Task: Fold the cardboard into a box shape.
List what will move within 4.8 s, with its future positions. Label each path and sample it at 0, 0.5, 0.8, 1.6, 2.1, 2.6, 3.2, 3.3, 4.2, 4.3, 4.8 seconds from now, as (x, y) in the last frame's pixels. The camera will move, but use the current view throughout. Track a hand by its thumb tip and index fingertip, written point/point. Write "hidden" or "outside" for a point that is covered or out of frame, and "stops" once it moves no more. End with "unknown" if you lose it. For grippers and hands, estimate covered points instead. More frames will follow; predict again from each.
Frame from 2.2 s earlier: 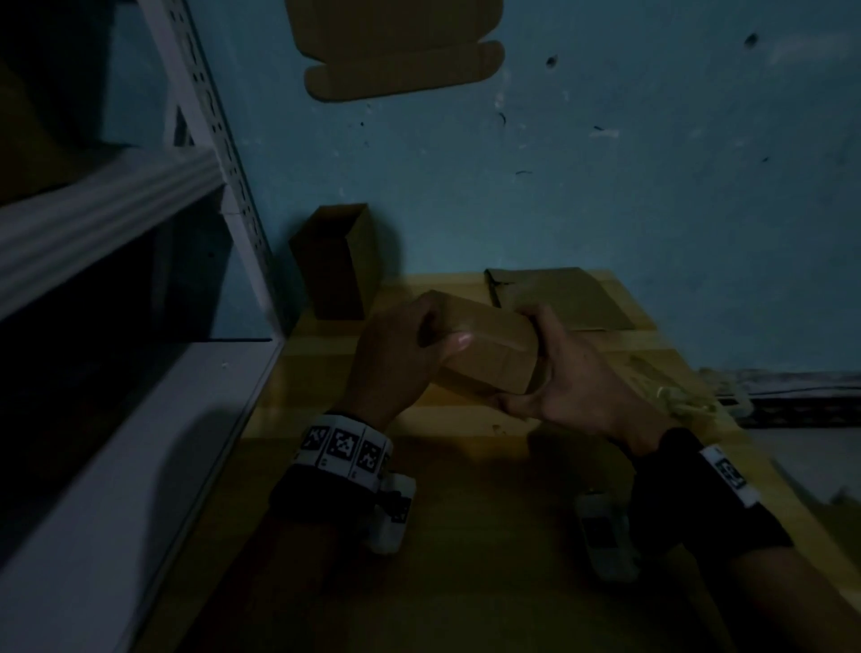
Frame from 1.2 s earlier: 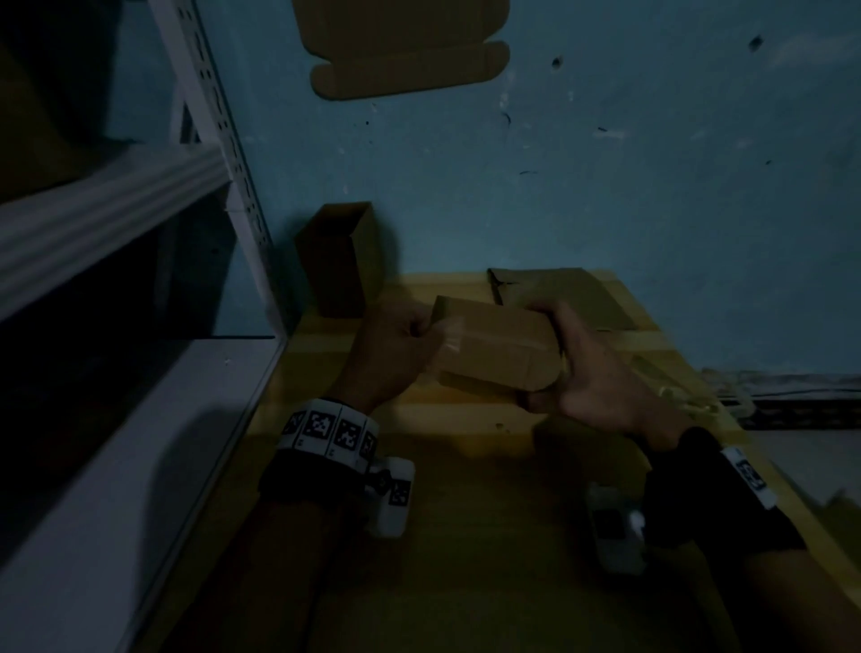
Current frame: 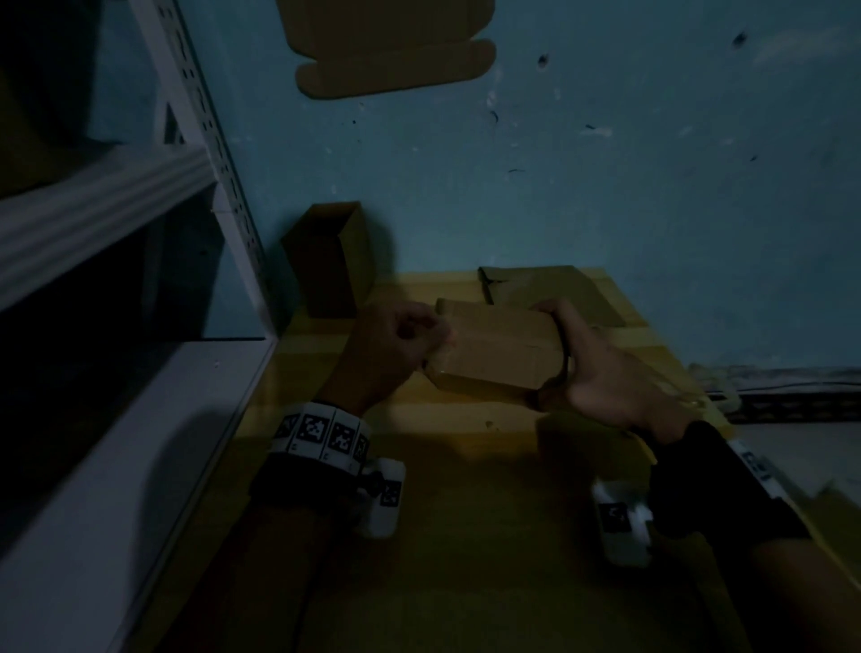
left hand: (452, 320)/(454, 332) (471, 324)/(441, 327) (461, 326)/(439, 301) (436, 326)/(407, 327) (428, 308)/(419, 295) (469, 335)/(427, 318) (439, 306)/(425, 327) (446, 301)/(438, 310) (482, 348)/(426, 340) (483, 347)/(429, 333) (465, 332)/(435, 340)
right hand: (524, 408)/(526, 320) (517, 401)/(522, 314) (518, 403)/(523, 315) (515, 407)/(521, 317) (512, 403)/(523, 307) (493, 399)/(504, 302) (505, 395)/(522, 292) (505, 395)/(509, 289) (497, 399)/(508, 311) stops

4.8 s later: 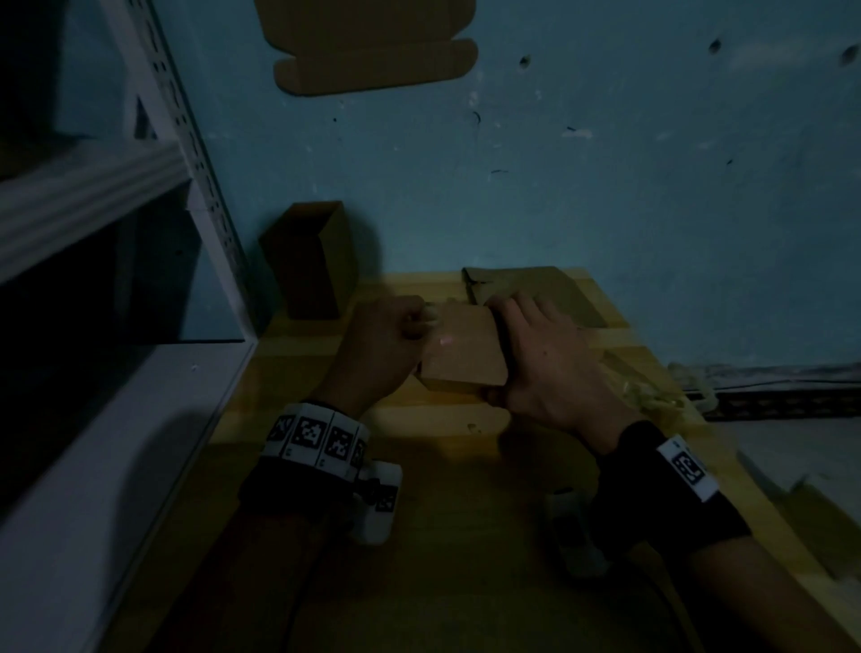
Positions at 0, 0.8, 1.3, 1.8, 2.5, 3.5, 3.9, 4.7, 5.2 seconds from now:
small brown taped cardboard box: (464, 346) (470, 347) (470, 345) (470, 345) (467, 345) (474, 337) (484, 330) (460, 341) (451, 339)
left hand: (447, 333)/(416, 342) (414, 339)/(406, 333) (440, 353)/(437, 339) (458, 349)/(408, 299) (424, 336)/(402, 366) (427, 294)/(414, 283) (471, 318)/(433, 308) (432, 332)/(411, 380) unknown
right hand: (478, 401)/(488, 313) (484, 404)/(490, 312) (481, 400)/(490, 310) (482, 400)/(493, 309) (482, 405)/(488, 312) (472, 373)/(493, 280) (475, 359)/(502, 279) (457, 385)/(488, 301) (450, 392)/(481, 309)

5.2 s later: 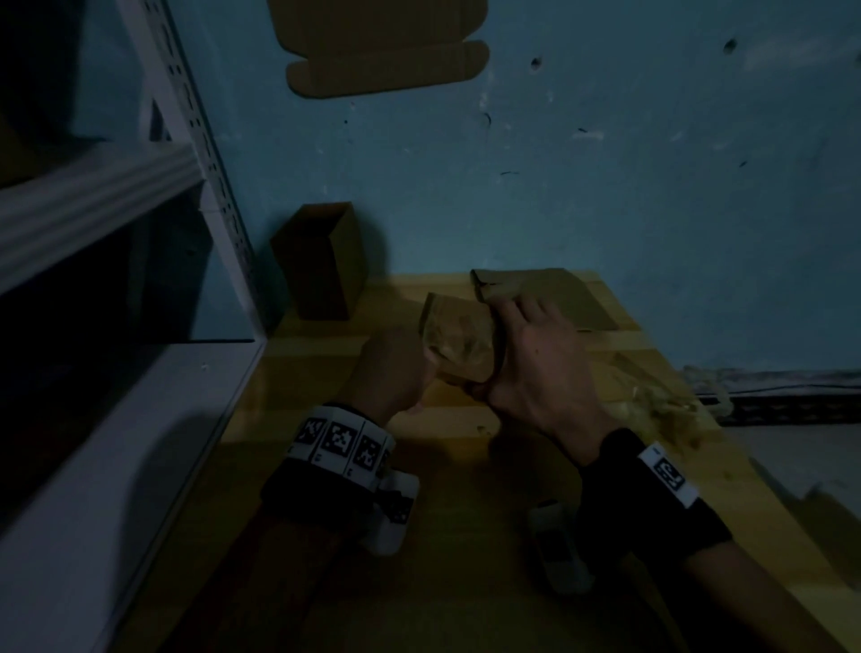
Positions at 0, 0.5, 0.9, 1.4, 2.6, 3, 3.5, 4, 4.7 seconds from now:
small brown taped cardboard box: (461, 341) (477, 335) (457, 318) (438, 344) (448, 375) (449, 375) (448, 372) (431, 372) (446, 381)
right hand: (460, 394)/(492, 311) (472, 380)/(502, 296) (488, 318)/(494, 287) (500, 317)/(541, 253) (494, 341)/(495, 306) (498, 332)/(496, 305) (503, 342)/(498, 307) (507, 347)/(509, 318) (518, 326)/(514, 324)

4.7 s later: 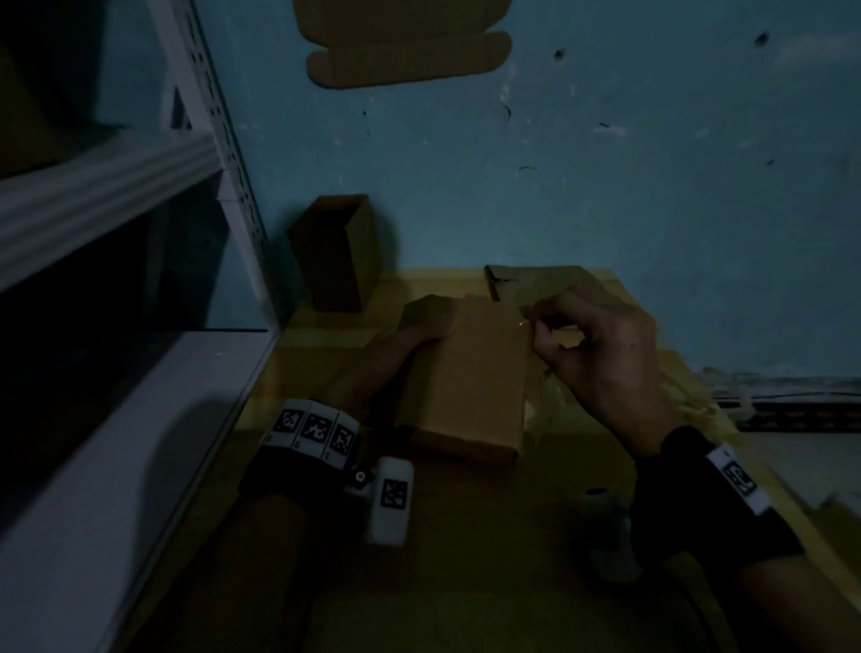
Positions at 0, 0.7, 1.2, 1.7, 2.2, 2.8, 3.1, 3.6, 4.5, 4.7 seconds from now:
left hand: (459, 320)/(446, 337) (451, 315)/(441, 319) (459, 321)/(429, 315) (464, 327)/(439, 313) (464, 327)/(441, 314) (467, 326)/(437, 321) stops
right hand: (535, 322)/(532, 320) (528, 330)/(536, 324) (522, 339)/(518, 308) (530, 356)/(525, 332) (532, 360)/(527, 334) (524, 347)/(533, 360) (525, 350)/(529, 364) (510, 362)/(525, 346) (550, 359)/(514, 343) (547, 352)/(520, 342)

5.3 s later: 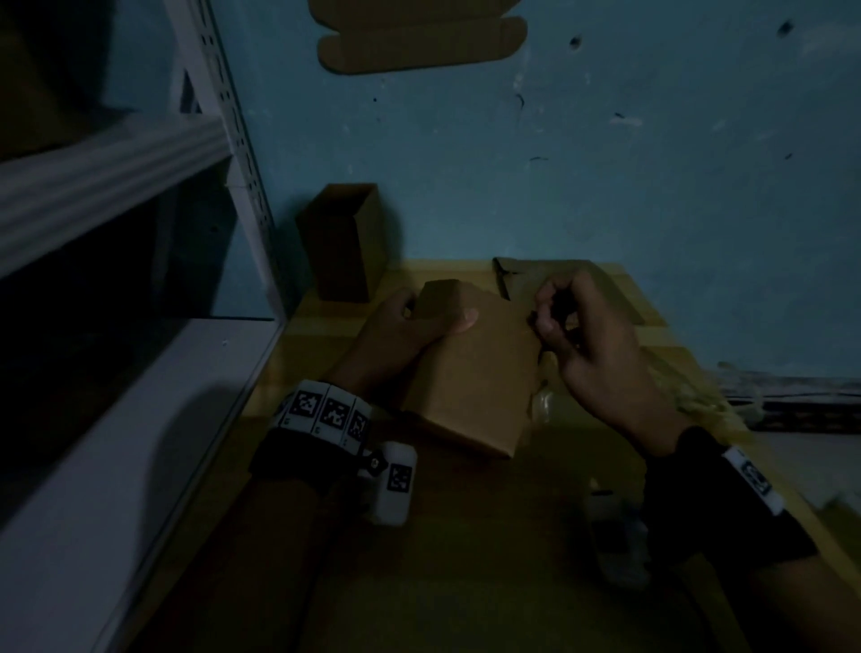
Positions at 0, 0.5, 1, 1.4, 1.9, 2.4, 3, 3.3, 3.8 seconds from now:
left hand: (475, 312)/(447, 303) (483, 312)/(451, 296) (484, 312)/(452, 294) (488, 313)/(454, 300) (485, 312)/(449, 294) (491, 318)/(448, 287) (470, 327)/(435, 278) (468, 317)/(434, 277) (475, 318)/(438, 278)
right hand: (538, 322)/(543, 306) (520, 321)/(532, 328) (537, 316)/(543, 325) (548, 321)/(548, 324) (543, 291)/(549, 306) (532, 299)/(552, 317) (548, 290)/(558, 303) (545, 287)/(548, 301) (532, 310)/(535, 305)

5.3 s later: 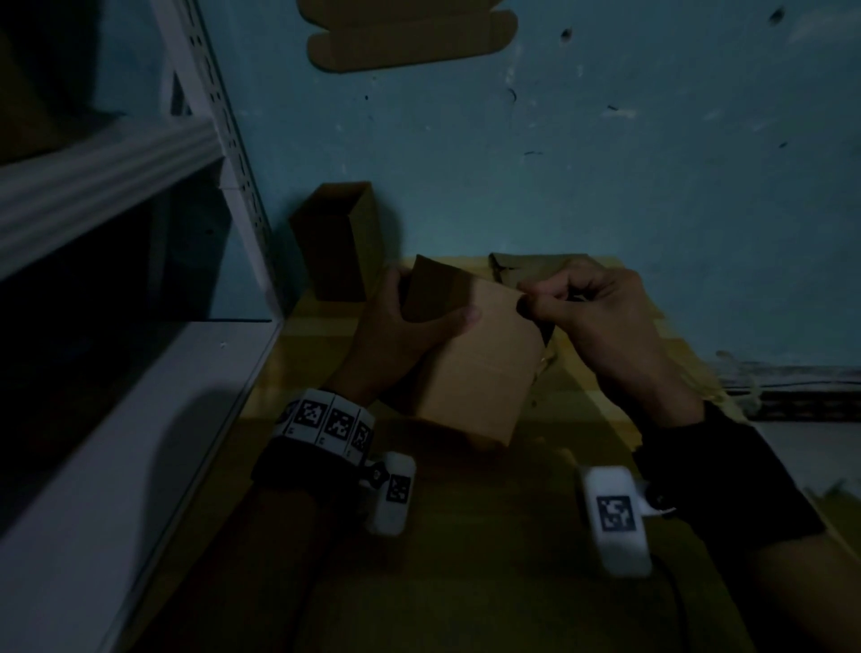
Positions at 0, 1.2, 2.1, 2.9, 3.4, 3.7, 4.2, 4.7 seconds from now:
small brown taped cardboard box: (468, 349) (469, 349) (468, 345) (459, 299) (463, 332) (460, 320) (463, 301) (466, 313)
left hand: (471, 313)/(430, 280) (472, 316)/(433, 277) (466, 322)/(425, 278) (452, 328)/(406, 242) (481, 343)/(435, 268) (460, 352)/(425, 262) (454, 353)/(422, 249) (451, 361)/(430, 260)
right hand: (523, 305)/(531, 305) (510, 309)/(529, 297) (562, 259)/(554, 277) (573, 264)/(556, 253) (523, 308)/(534, 314) (541, 284)/(543, 310) (565, 264)/(565, 249) (560, 273)/(548, 253)

